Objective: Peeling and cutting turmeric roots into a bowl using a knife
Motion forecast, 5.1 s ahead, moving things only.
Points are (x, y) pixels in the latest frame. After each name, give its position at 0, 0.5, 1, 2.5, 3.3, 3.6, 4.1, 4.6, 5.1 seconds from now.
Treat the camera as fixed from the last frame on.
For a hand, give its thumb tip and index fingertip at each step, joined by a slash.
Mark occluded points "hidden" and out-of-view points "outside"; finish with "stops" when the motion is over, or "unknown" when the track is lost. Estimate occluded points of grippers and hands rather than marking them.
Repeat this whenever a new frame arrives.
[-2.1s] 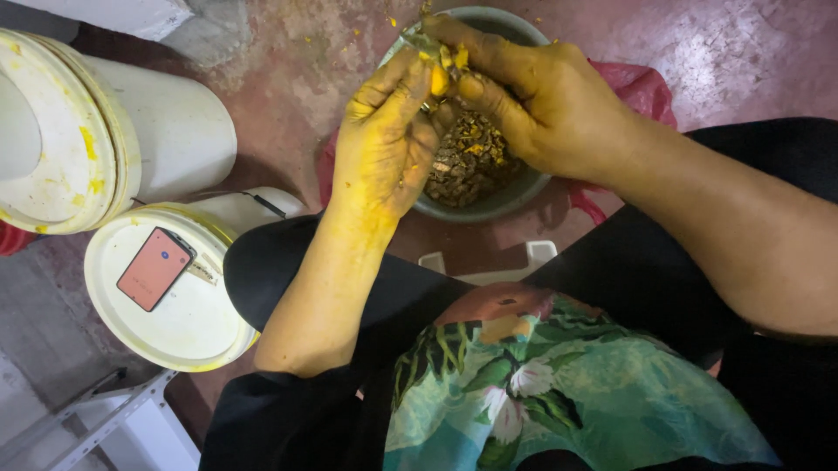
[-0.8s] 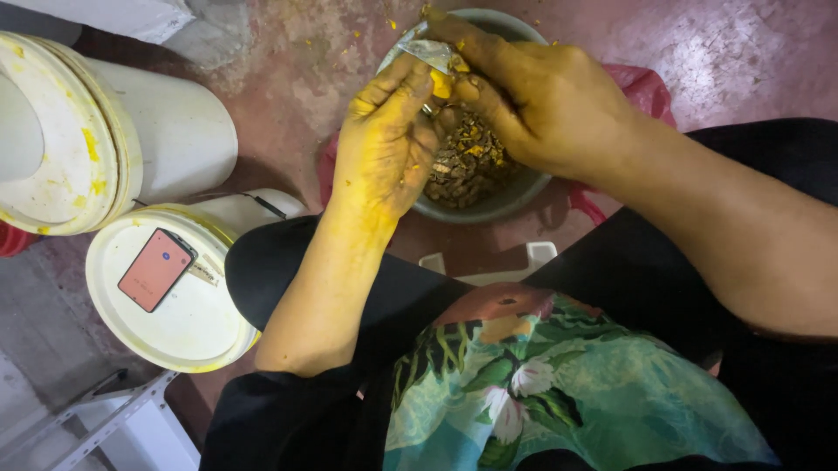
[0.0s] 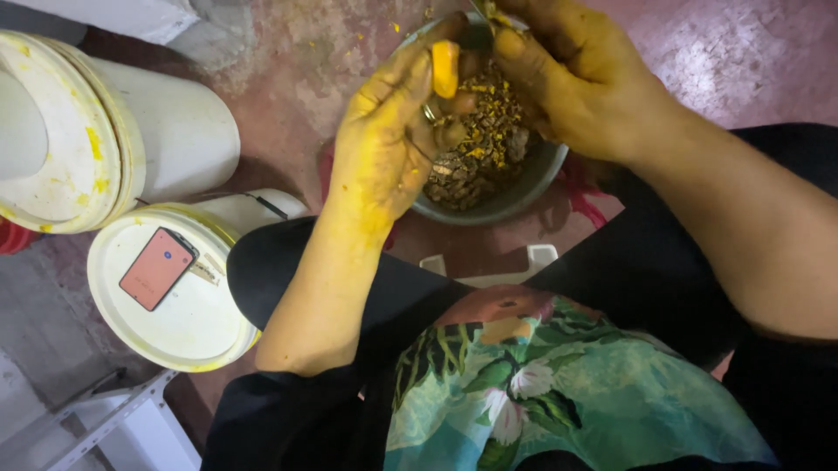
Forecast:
knife with wooden handle: (487, 13) (451, 44) (459, 111) (459, 83) (460, 84) (459, 87) (459, 111) (463, 113) (459, 65)
short turmeric root: (445, 68) (454, 86) (447, 88) (444, 76) (445, 94) (436, 90) (442, 88) (439, 93) (447, 95)
left hand: (425, 67)/(443, 30) (439, 82)/(453, 65) (445, 108)/(429, 74) (430, 86)/(419, 50) (444, 112)/(436, 79) (440, 104)/(434, 74) (436, 108)/(432, 79) (439, 115)/(434, 82) (463, 113)/(439, 83)
right hand: (497, 49)/(470, 19) (478, 83)/(458, 24) (509, 136)/(478, 47) (492, 114)/(455, 33) (496, 115)/(455, 58) (498, 120)/(452, 41) (498, 138)/(452, 48) (498, 138)/(453, 53) (499, 96)/(457, 40)

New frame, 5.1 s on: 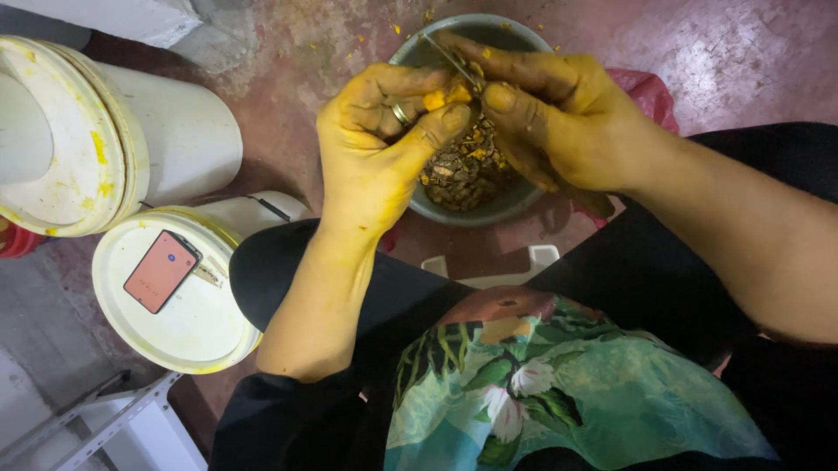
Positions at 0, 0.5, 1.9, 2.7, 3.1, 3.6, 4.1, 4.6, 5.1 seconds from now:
knife with wooden handle: (458, 67) (461, 92) (516, 120) (506, 129) (489, 136) (467, 145) (444, 154) (454, 157) (452, 152)
long turmeric root: hidden hidden hidden hidden hidden (438, 91) (430, 121) (436, 130) (424, 129)
left hand: (462, 114)/(438, 85) (459, 120)/(428, 92) (392, 45)/(401, 32) (462, 120)/(460, 104) (446, 79)/(457, 48) (357, 56)/(445, 51) (344, 91)/(445, 86) (345, 107)/(442, 93) (357, 104)/(426, 92)
right hand: (498, 98)/(456, 42) (495, 121)/(450, 57) (515, 138)/(509, 104) (552, 144)/(530, 136) (532, 100)/(536, 102) (498, 130)/(484, 103) (477, 183)/(476, 169) (478, 177)/(473, 136) (464, 186)/(469, 154)

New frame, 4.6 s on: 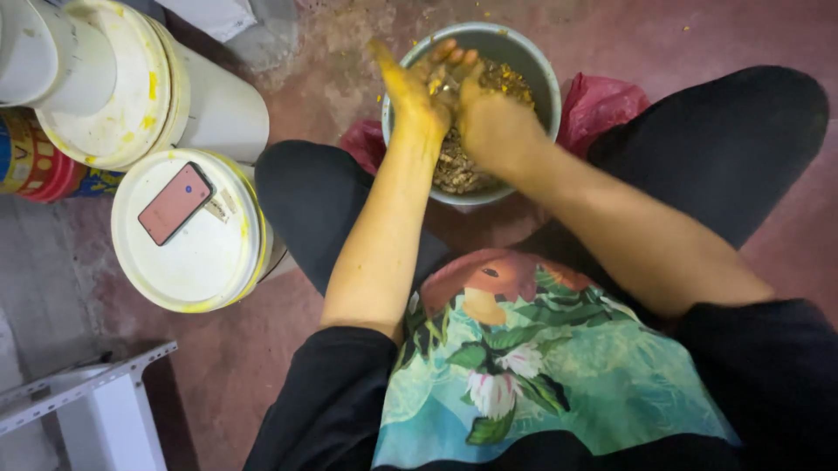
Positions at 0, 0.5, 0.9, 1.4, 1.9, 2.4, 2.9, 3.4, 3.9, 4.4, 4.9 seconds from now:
knife with wooden handle: (452, 99) (449, 85) (458, 88) (432, 80) (431, 50) (430, 66) (481, 4) (462, 5) (449, 49) (455, 16) (450, 13)
long turmeric root: (439, 82) (429, 84) (435, 75) (418, 49) (416, 45) (425, 45) (458, 4) (429, 13) (451, 37) (449, 26) (450, 46)
left hand: (365, 53)/(446, 49) (375, 51)/(433, 53) (381, 46)/(430, 57) (361, 18)/(425, 24) (358, 12)/(422, 22) (373, 11)/(427, 21) outside outside (444, 23)/(449, 19) outside/(455, 5) (442, 27)/(443, 20)
right hand: (471, 115)/(469, 85) (457, 113)/(464, 92) (470, 124)/(479, 110) (445, 106)/(460, 105) (440, 85)/(456, 82) (440, 85)/(447, 77) (452, 19)/(466, 24) (455, 60)/(484, 9) (442, 62)/(476, 35) (443, 61)/(489, 20) (438, 62)/(479, 22)

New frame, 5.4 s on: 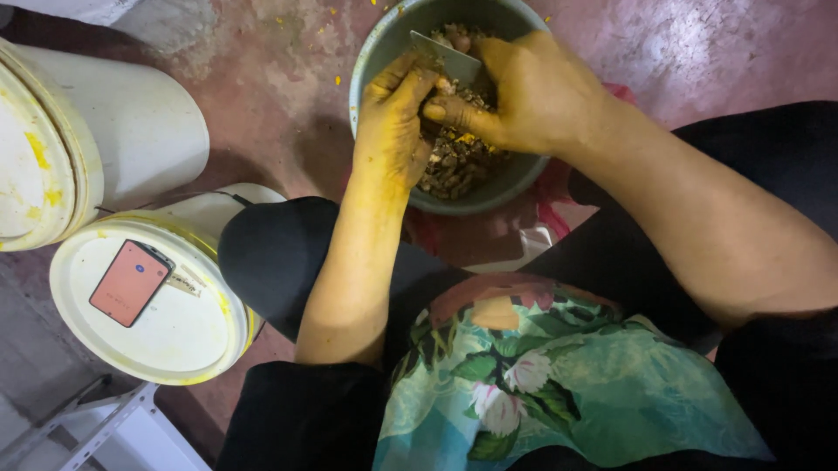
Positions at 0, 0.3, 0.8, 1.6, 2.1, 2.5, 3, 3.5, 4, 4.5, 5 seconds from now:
knife with wooden handle: (454, 63) (447, 75) (443, 75) (449, 92) (453, 78) (452, 80) (449, 85) (453, 50) (453, 62) (445, 93) (454, 83)
long turmeric root: (443, 86) (433, 86) (439, 75) (441, 72) (438, 70) (438, 60) (441, 59) (446, 68) (448, 74) (444, 59) (440, 65)
left hand: (436, 63)/(436, 55) (438, 58)/(446, 38) (426, 38)/(435, 36) (432, 44)/(440, 38) (420, 39)/(427, 29) (418, 37)/(420, 25) (422, 32)/(428, 37) (431, 47)/(437, 23) (435, 53)/(444, 31) (432, 46)/(443, 18) (432, 43)/(442, 20)
right hand: (432, 110)/(460, 57) (432, 110)/(479, 89) (444, 109)/(478, 60) (437, 116)/(477, 70) (437, 114)/(479, 58) (432, 107)/(487, 65) (444, 95)/(482, 68) (440, 109)/(483, 40) (445, 108)/(475, 54) (452, 103)/(478, 73) (451, 109)/(488, 76)

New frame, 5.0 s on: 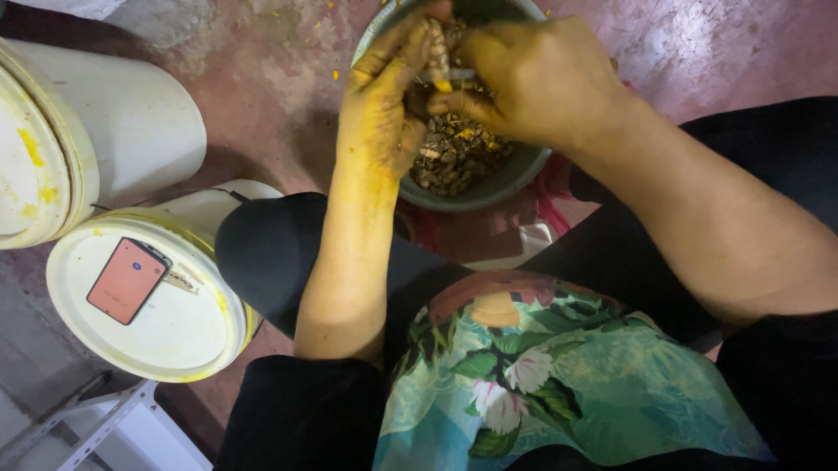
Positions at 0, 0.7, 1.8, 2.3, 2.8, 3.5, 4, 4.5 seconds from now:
knife with wooden handle: (453, 75) (448, 64) (447, 44) (454, 51) (447, 85) (443, 83) (448, 71) (455, 35)
left hand: (430, 33)/(441, 10) (437, 36)/(448, 12) (432, 42)/(441, 8) (431, 41)/(439, 15) (429, 35)/(440, 11) (426, 30)/(440, 8) (421, 32)/(434, 12) (426, 36)/(424, 30)
right hand: (450, 101)/(488, 68) (437, 110)/(488, 56) (442, 110)/(484, 40) (439, 107)/(483, 51) (439, 110)/(477, 65) (443, 103)/(478, 64) (444, 95)/(492, 62) (447, 89)/(481, 46)

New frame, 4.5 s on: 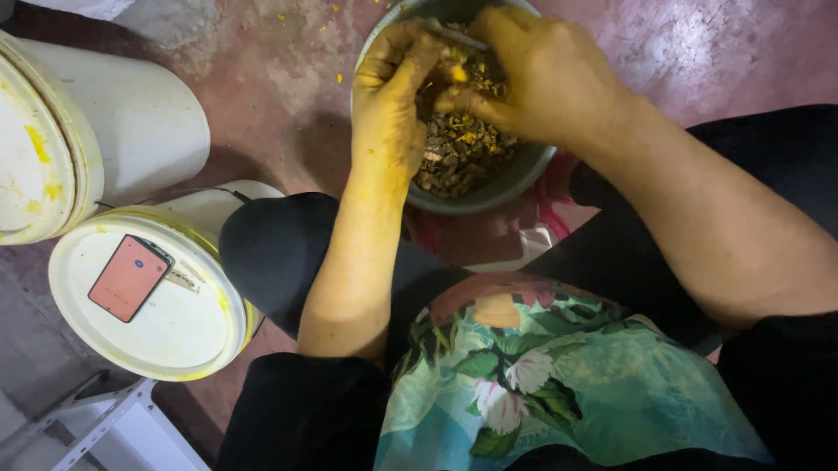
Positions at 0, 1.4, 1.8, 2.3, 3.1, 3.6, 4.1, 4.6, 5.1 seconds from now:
knife with wooden handle: (461, 38) (494, 52) outside (476, 22) (452, 69) (462, 66) (465, 73) (457, 86) (457, 72)
long turmeric root: (453, 64) (495, 105) (492, 66) (472, 63) (434, 59) (450, 52) (452, 61) stops
left hand: (432, 38)/(431, 33) (467, 73)/(459, 37) (509, 100)/(482, 45) (450, 51)/(442, 23) (419, 48)/(435, 13) (434, 34)/(449, 10) (438, 39)/(453, 18) (429, 36)/(443, 17) (440, 34)/(445, 28)
right hand: (452, 91)/(486, 49) (468, 49)/(467, 41) (475, 13)/(481, 31) (463, 50)/(461, 64) (442, 112)/(501, 54) (456, 99)/(513, 54) (467, 100)/(519, 66) (476, 94)/(509, 75) (460, 111)/(499, 61)

